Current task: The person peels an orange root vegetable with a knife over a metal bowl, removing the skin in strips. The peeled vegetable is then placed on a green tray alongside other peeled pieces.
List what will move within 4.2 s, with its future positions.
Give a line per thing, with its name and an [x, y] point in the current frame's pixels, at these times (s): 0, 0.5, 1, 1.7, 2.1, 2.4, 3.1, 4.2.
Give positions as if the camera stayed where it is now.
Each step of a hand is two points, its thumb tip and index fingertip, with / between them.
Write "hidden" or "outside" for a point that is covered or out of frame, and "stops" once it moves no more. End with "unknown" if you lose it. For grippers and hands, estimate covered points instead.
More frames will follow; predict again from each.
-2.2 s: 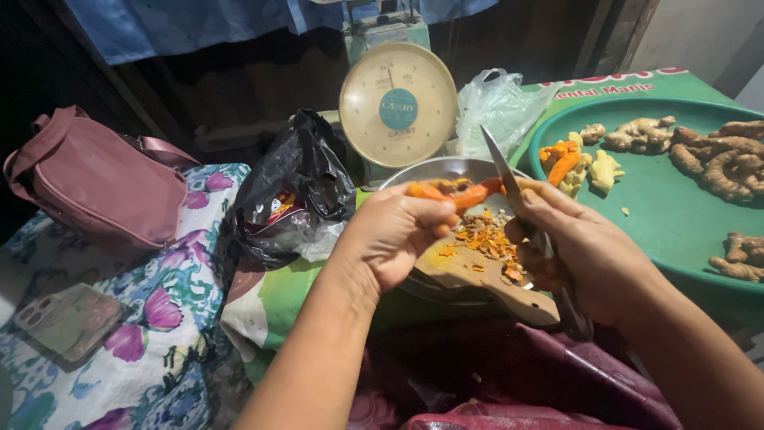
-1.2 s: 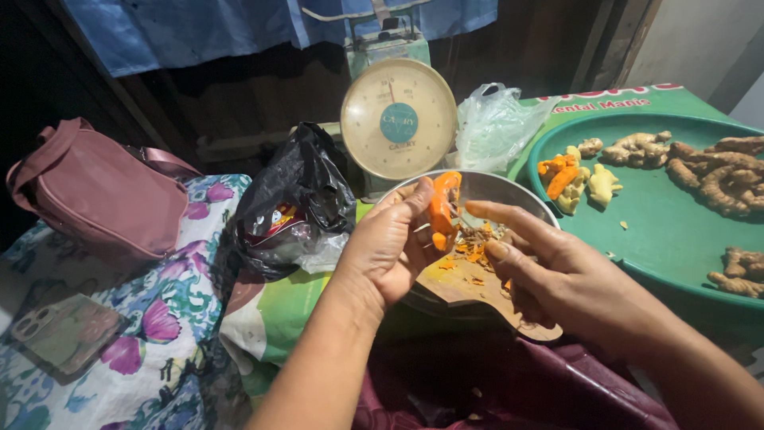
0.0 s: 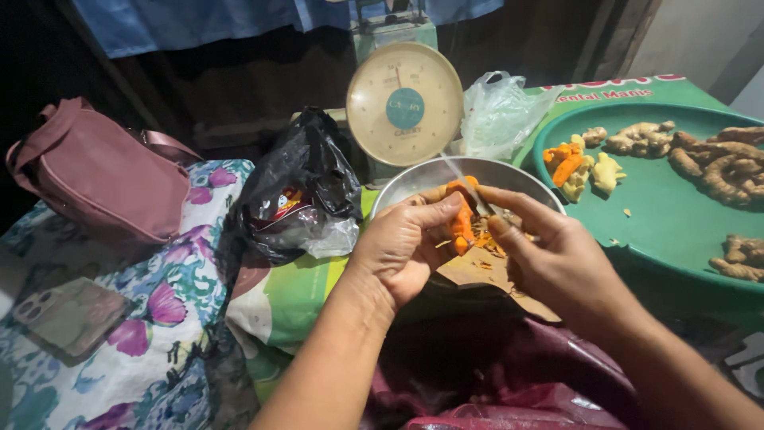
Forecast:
kitchen knife: [492, 215] [522, 233] [496, 228] [494, 240] [509, 233] [519, 228] [466, 224] [477, 226]
long peeled orange turmeric root: [462, 214] [442, 204] [455, 201] [445, 219] [451, 215] [446, 215] [453, 219] [436, 204]
left hand: [454, 193]/[465, 188] [455, 203]/[453, 183] [472, 215]/[479, 189] [456, 225]/[470, 207] [443, 193]/[462, 176] [435, 199]/[449, 191] [446, 215]/[447, 191] [436, 211]/[420, 189]
right hand: [493, 231]/[477, 202] [522, 219]/[512, 220] [515, 240]/[504, 238] [513, 241]/[499, 245] [500, 223]/[503, 207] [518, 214]/[490, 202] [475, 243]/[459, 211] [493, 249]/[477, 217]

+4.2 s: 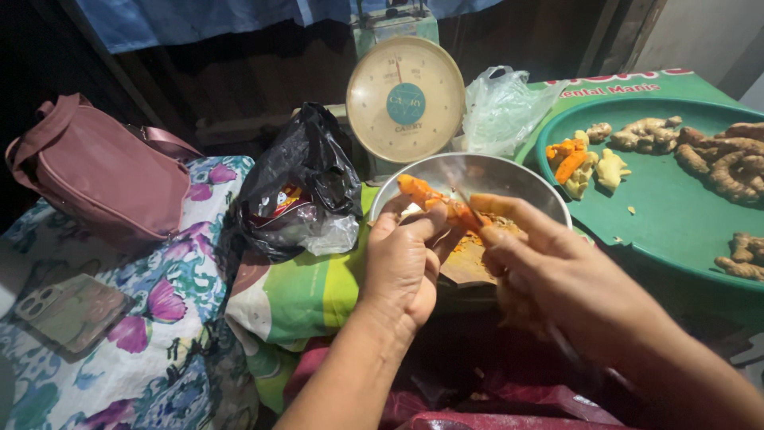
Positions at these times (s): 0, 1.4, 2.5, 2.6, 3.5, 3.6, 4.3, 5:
kitchen knife: [481, 223] [531, 243] [467, 219] [467, 218] [517, 235] [517, 235] [473, 237] [531, 236]
long peeled orange turmeric root: [439, 201] [444, 201] [456, 206] [455, 205] [451, 217] [452, 216] [448, 203] [450, 203]
left hand: [439, 208]/[423, 185] [441, 203]/[430, 175] [443, 209]/[439, 200] [444, 209]/[436, 201] [441, 205]/[447, 189] [441, 209]/[446, 193] [449, 208]/[439, 184] [444, 203]/[432, 191]
right hand: [497, 248]/[481, 214] [527, 222]/[496, 220] [480, 247]/[469, 209] [476, 250]/[465, 208] [510, 220]/[500, 211] [509, 221]/[492, 211] [471, 255]/[464, 206] [528, 200]/[510, 220]

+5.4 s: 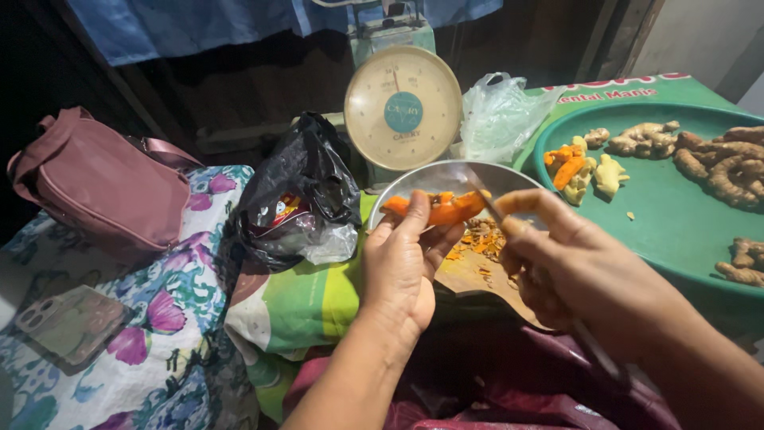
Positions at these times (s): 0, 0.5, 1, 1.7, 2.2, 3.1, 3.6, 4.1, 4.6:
kitchen knife: [507, 231] [488, 241] [475, 245] [470, 241] [520, 250] [498, 228] [540, 246] [528, 233] [530, 243]
long peeled orange turmeric root: [436, 209] [431, 206] [441, 214] [444, 221] [451, 230] [476, 226] [456, 248] [450, 220] [446, 212]
left hand: [418, 194]/[423, 197] [409, 187]/[418, 194] [406, 185]/[433, 198] [410, 181]/[438, 198] [430, 192]/[450, 207] [470, 214]/[482, 213] [450, 218]/[466, 212] [447, 221]/[461, 200] [444, 221]/[442, 194]
right hand: [510, 230]/[492, 219] [500, 268]/[487, 242] [469, 257]/[463, 219] [473, 255]/[455, 218] [515, 225]/[483, 207] [483, 236]/[469, 198] [525, 221]/[511, 198] [533, 233]/[511, 219] [529, 233]/[507, 211]

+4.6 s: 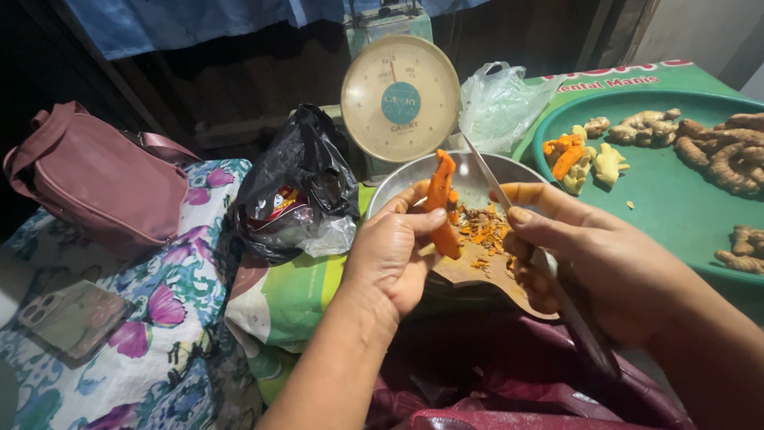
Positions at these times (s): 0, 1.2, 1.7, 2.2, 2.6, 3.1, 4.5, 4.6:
kitchen knife: [525, 234] [468, 220] [486, 229] [525, 237] [507, 243] [508, 260] [475, 223] [481, 229]
long peeled orange turmeric root: [441, 204] [447, 186] [442, 184] [433, 189] [431, 185] [428, 180] [427, 195] [424, 193]
left hand: [439, 213]/[436, 185] [441, 201]/[426, 189] [443, 193]/[424, 181] [432, 182]/[422, 175] [436, 180]/[428, 173] [456, 182]/[439, 172] [441, 186]/[427, 177] [436, 180]/[426, 175]
right hand: [524, 224]/[502, 202] [479, 242]/[459, 191] [486, 242]/[470, 192] [515, 225]/[498, 168] [499, 229]/[486, 188] [494, 221]/[462, 188] [494, 252]/[474, 213] [502, 264]/[464, 210]

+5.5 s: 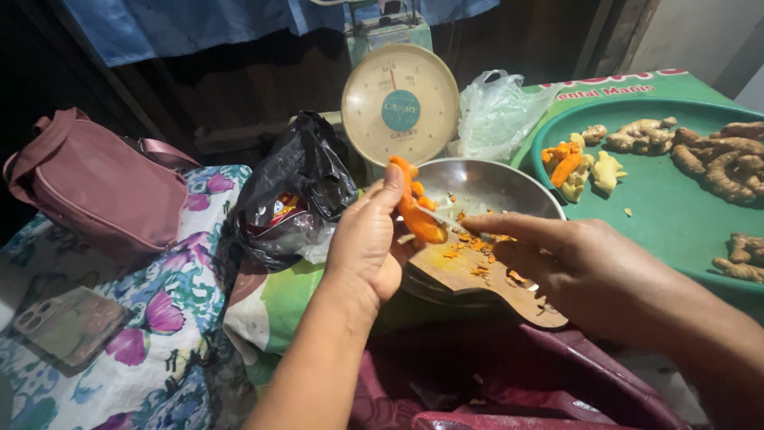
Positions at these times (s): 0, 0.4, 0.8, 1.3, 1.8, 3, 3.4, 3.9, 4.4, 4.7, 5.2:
kitchen knife: [468, 234] [468, 247] [478, 250] [469, 247] [526, 233] [632, 192] [630, 198] [570, 217] [539, 191] [544, 190] [538, 196]
long peeled orange turmeric root: [412, 203] [430, 221] [432, 218] [430, 226] [460, 230] [594, 162] [601, 169] [605, 181] stops
left hand: [390, 168]/[411, 176] [416, 183]/[437, 189] [419, 182]/[439, 187] [411, 192]/[430, 198] [454, 188]/[463, 186] [497, 192]/[509, 182] [524, 210]/[527, 191] [492, 225]/[493, 196] [494, 233]/[494, 213] [498, 230]/[497, 216] [491, 214]/[490, 212]
right hand: [495, 261]/[464, 229] [495, 276]/[472, 243] [495, 275]/[473, 239] [480, 269]/[462, 222] [472, 217]/[469, 222] [595, 163]/[588, 176] [613, 172]/[610, 177] [547, 216]/[531, 174] [546, 223]/[530, 177] [527, 208]/[536, 179] [527, 219]/[527, 207]

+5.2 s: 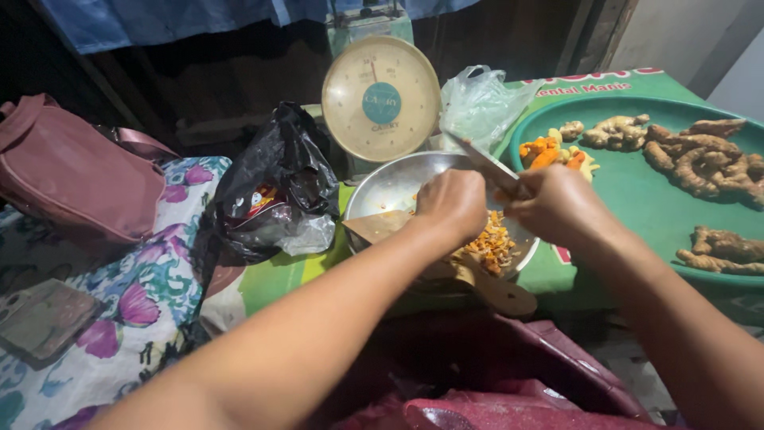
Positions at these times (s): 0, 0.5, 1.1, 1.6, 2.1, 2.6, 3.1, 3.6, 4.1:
kitchen knife: [516, 186] [596, 188] [704, 233] [734, 146] [576, 132] [490, 208] [496, 215] [455, 182] [461, 170]
unpeeled brown turmeric root: [717, 264] [717, 264] [687, 197] [669, 159] [452, 125] [407, 176] [400, 183] [413, 160] [422, 149]
left hand: [471, 205]/[470, 203] [507, 223]/[503, 208] [551, 239]/[554, 224] [571, 195]/[555, 192] [434, 133]/[450, 126] [424, 159]/[425, 173] [403, 182]/[405, 180] [416, 169]/[417, 166] [430, 169]/[428, 163]
right hand: [504, 209]/[505, 198] [580, 222]/[587, 210] [688, 261]/[706, 238] [712, 176]/[695, 187] [551, 111]/[533, 97] [462, 194]/[455, 209] [487, 191]/[465, 197] [460, 202]/[455, 177] [471, 193]/[460, 178]

